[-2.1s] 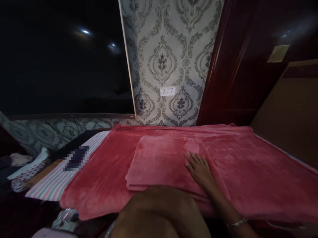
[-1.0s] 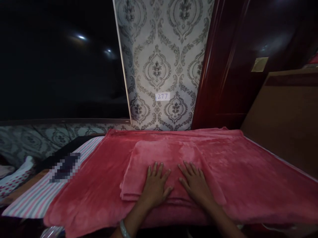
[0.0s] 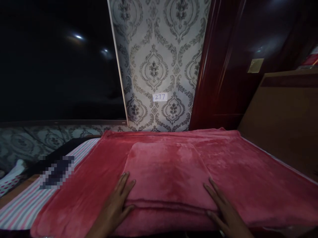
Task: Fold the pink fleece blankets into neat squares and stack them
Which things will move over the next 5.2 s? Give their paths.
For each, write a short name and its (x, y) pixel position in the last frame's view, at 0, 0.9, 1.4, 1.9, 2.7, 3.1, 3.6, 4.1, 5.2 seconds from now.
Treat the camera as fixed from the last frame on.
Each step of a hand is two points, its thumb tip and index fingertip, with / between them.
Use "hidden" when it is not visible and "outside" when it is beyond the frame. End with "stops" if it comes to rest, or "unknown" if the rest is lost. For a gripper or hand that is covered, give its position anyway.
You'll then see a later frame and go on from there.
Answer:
folded pink fleece blanket: (166, 173) (167, 174) (182, 174) (174, 124) (165, 172) stops
left hand: (130, 201)/(134, 182) (116, 198)/(128, 179) (108, 173)/(109, 160) unknown
right hand: (207, 207)/(204, 185) (217, 204)/(206, 183) (256, 172)/(246, 155) (237, 121)/(233, 110) (201, 176)/(196, 164) (187, 179)/(185, 165) (189, 177)/(186, 165) (184, 181)/(178, 169) (183, 183)/(177, 170)

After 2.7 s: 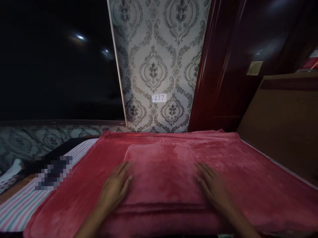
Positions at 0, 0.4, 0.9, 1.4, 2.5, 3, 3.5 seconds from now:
left hand: (129, 176)/(130, 164) (143, 183)/(141, 168) (142, 180)/(141, 167) (170, 192)/(171, 173) (129, 204)/(136, 185) (118, 204)/(126, 186) (150, 211)/(157, 184)
right hand: (199, 178)/(194, 166) (185, 181)/(183, 167) (187, 179)/(184, 166) (181, 183)/(175, 170) (181, 185)/(175, 172) (211, 204)/(204, 182) (213, 196)/(206, 177)

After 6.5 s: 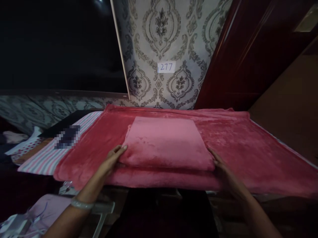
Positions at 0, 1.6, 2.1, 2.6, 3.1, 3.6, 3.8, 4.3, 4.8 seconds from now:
folded pink fleece blanket: (165, 143) (158, 149) (159, 148) (160, 150) (161, 147) (160, 144) (160, 145) (161, 145) (162, 147)
left hand: (130, 150)/(126, 149) (131, 122)/(130, 124) (135, 115)/(134, 116) (135, 120)/(132, 120) (132, 125)/(131, 125) (126, 136)/(127, 139) (128, 140)/(126, 145) (128, 168)/(126, 160) (123, 164)/(124, 159)
right hand: (210, 159)/(205, 148) (190, 124)/(192, 125) (187, 120)/(188, 120) (190, 123)/(189, 123) (195, 131)/(195, 127) (199, 143)/(197, 144) (203, 148)/(202, 152) (209, 164)/(210, 163) (211, 164)/(210, 165)

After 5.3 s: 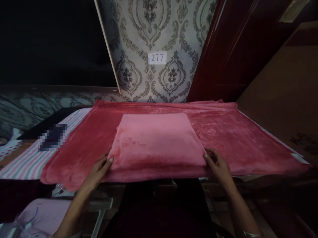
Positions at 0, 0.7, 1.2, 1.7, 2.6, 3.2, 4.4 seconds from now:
left hand: (114, 157)/(115, 158) (147, 150)/(140, 136) (142, 146)/(136, 133) (137, 146)/(133, 134) (137, 146)/(126, 134) (136, 147)/(127, 135) (160, 164)/(172, 149)

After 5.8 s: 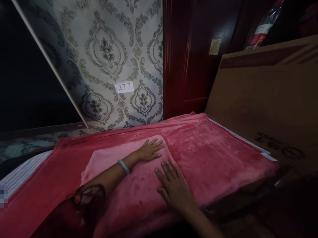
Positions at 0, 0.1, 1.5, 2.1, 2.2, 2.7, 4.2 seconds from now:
left hand: (161, 156)/(165, 145) (161, 154)/(164, 143) (139, 153)/(141, 145) (139, 154)/(140, 144) (136, 156)/(137, 145) (119, 160)/(121, 150) (104, 232)/(114, 203)
right hand: (160, 189)/(155, 170) (160, 190)/(156, 171) (143, 201)/(137, 181) unknown

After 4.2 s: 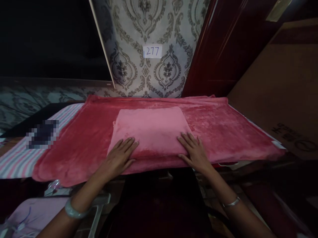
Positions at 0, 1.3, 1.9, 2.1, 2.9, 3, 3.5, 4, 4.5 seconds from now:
left hand: (131, 157)/(138, 143) (148, 162)/(152, 146) (148, 162)/(157, 149) (148, 160)/(155, 149) (125, 121)/(124, 115) (125, 119)/(123, 114) (156, 127)/(160, 120) (134, 112)/(131, 108) (143, 117)/(142, 112)
right hand: (179, 152)/(178, 137) (160, 142)/(154, 133) (178, 121)/(177, 114) (161, 136)/(156, 127) (148, 155)/(140, 145) (147, 155)/(139, 144) (150, 149)/(143, 139) (151, 148)/(144, 138) (153, 117)/(152, 112)

